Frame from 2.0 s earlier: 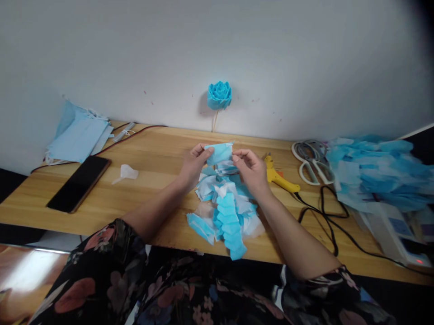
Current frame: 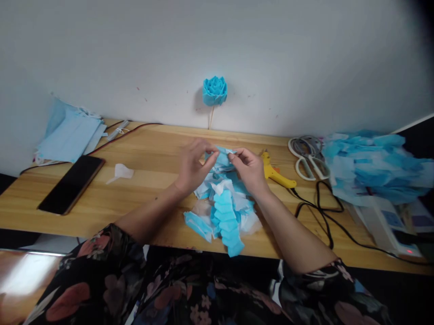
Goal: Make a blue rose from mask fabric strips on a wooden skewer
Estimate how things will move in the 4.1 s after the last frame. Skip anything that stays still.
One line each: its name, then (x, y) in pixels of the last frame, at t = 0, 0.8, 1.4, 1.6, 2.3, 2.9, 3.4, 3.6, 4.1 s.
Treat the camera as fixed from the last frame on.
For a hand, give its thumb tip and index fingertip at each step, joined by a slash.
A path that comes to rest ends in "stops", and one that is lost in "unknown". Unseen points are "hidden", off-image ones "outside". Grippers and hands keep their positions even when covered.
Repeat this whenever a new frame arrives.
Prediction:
folded blue mask fabric piece: (223, 157) (224, 159) (224, 158) (222, 159) (222, 154) (224, 151) (228, 146) stops
small white fabric scrap: hidden hidden hidden hidden (205, 140) (118, 168) hidden hidden hidden
left hand: (218, 152)/(215, 156) (222, 159)/(221, 161) (216, 159)/(218, 161) (213, 156)/(215, 159) (200, 140)/(200, 143) (114, 167)/(122, 166) (110, 160)/(116, 158) unknown
right hand: (227, 154)/(228, 158) (224, 161)/(220, 162) (223, 161)/(220, 163) (224, 160)/(222, 163) (232, 153)/(232, 156) (234, 150)/(235, 153) (238, 147)/(239, 152) (238, 146)/(238, 151) (231, 152)/(227, 149)

